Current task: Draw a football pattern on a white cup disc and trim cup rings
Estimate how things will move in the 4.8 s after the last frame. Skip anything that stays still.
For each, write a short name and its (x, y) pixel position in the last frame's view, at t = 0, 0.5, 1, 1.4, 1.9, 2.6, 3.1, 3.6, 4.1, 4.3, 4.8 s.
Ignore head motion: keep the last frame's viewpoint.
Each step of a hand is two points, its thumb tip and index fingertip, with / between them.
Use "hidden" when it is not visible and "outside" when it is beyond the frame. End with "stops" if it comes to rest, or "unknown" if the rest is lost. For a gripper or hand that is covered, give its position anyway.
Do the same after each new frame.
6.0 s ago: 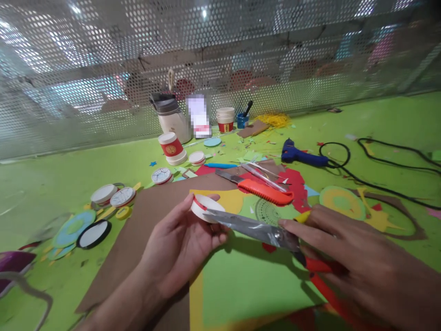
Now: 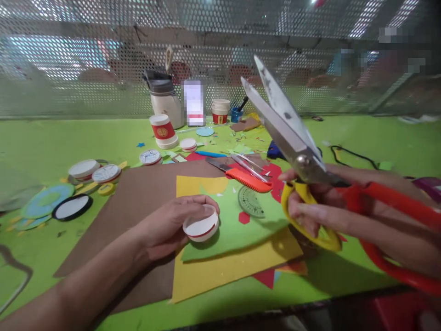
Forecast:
white paper cup base with red trim: (201, 223) (203, 220) (210, 221) (226, 196) (220, 187) (205, 179) (206, 181) (209, 185) stops
large scissors with red and yellow handles: (311, 169) (250, 182) (229, 207) (246, 166) (262, 158) (270, 203) (271, 205) (274, 208) stops
left hand: (221, 210)/(217, 214) (220, 211)/(221, 211) (225, 211)/(227, 218) (220, 177)/(232, 186) (220, 186)/(218, 174) (201, 178)/(202, 170) (199, 176)/(201, 169) (199, 183)/(203, 173) (200, 180)/(207, 169) (199, 179)/(204, 169) (200, 177)/(205, 167)
right hand: (296, 210)/(280, 185) (257, 195)/(239, 177) (231, 238)/(209, 208) (239, 209)/(227, 180) (245, 192)/(235, 162) (277, 215)/(266, 196) (281, 213)/(267, 198) (285, 214)/(268, 201) (287, 218)/(268, 200) (287, 217)/(265, 199) (290, 218)/(265, 203)

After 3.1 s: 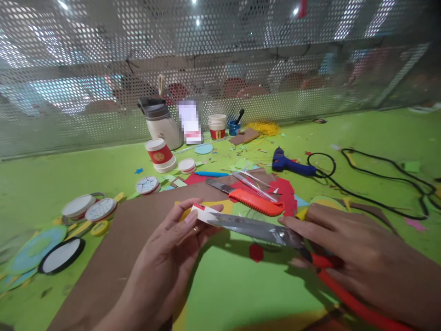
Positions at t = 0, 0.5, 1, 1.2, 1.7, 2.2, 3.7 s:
large scissors with red and yellow handles: (289, 238) (293, 242) (294, 245) (294, 245) (295, 246) (296, 247) hidden
left hand: (200, 211)/(201, 202) (200, 217)/(204, 205) (201, 216)/(207, 204) (200, 215)/(205, 202) (200, 214)/(204, 201) (200, 216)/(206, 204) (207, 219)/(204, 205)
right hand: (303, 249)/(283, 229) (308, 250)/(285, 233) (313, 257)/(284, 233) (312, 254)/(281, 233) (317, 255)/(281, 236) (323, 261)/(283, 235) unknown

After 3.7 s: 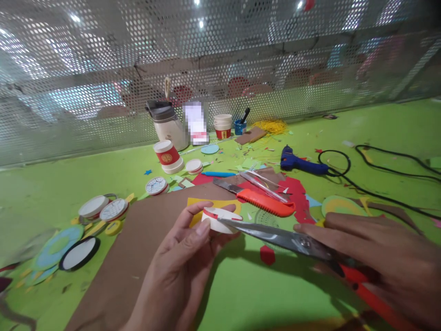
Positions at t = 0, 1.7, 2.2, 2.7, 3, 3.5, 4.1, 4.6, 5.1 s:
white paper cup base with red trim: (221, 221) (223, 223) (221, 221) (217, 220) (215, 218) (217, 221) (237, 247) (252, 264) (244, 248)
large scissors with red and yellow handles: hidden hidden hidden (304, 208) (291, 216) (277, 220) (280, 221) stops
left hand: (217, 218)/(214, 204) (218, 222)/(217, 207) (215, 218)/(215, 206) (203, 215)/(211, 206) (201, 211)/(210, 203) (209, 219)/(205, 211) (228, 257)/(223, 227) (242, 269)/(241, 239) (228, 245)/(235, 232)

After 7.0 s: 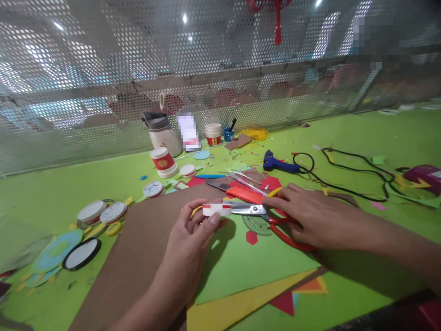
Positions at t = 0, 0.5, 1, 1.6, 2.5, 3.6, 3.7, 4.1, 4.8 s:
white paper cup base with red trim: (216, 210) (212, 207) (210, 206) (218, 221) (242, 241) (215, 204) (211, 202) (205, 203) (205, 208)
large scissors with red and yellow handles: (259, 210) (264, 213) (272, 206) (277, 195) (252, 218) (278, 209) (280, 208) (277, 213) (272, 208)
left hand: (220, 209)/(208, 203) (217, 206)/(202, 207) (215, 206)/(207, 204) (240, 227)/(218, 207) (249, 242)/(241, 218) (220, 210)/(213, 191) (214, 206)/(210, 190) (207, 213)/(204, 191) (208, 223)/(194, 195)
right hand: (291, 218)/(267, 210) (285, 222)/(269, 213) (298, 216)/(276, 204) (261, 215)/(263, 205) (249, 228)/(239, 215) (281, 219)/(263, 213) (288, 217)/(263, 209) (302, 229)/(267, 214) (293, 220)/(262, 208)

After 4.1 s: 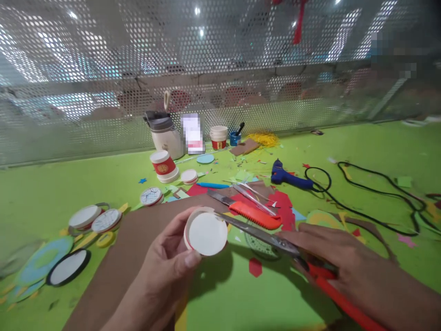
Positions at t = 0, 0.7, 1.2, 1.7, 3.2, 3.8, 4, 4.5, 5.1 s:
white paper cup base with red trim: (207, 233) (206, 241) (206, 242) stops
large scissors with red and yellow handles: (291, 249) (285, 243) stops
left hand: (208, 253)/(206, 212) (208, 267)/(194, 218) (210, 265)/(196, 219) (207, 271)/(199, 223) (204, 279)/(202, 226) (208, 271)/(205, 223) (204, 272)/(204, 224) (201, 273)/(204, 224) (201, 269)/(206, 224)
right hand: (316, 264)/(275, 239) (305, 252)/(270, 232) (312, 255)/(271, 234) (318, 252)/(276, 237) (316, 255)/(275, 239) (314, 249)/(275, 232) (315, 250)/(275, 232) (312, 251)/(274, 235) (316, 253)/(276, 235)

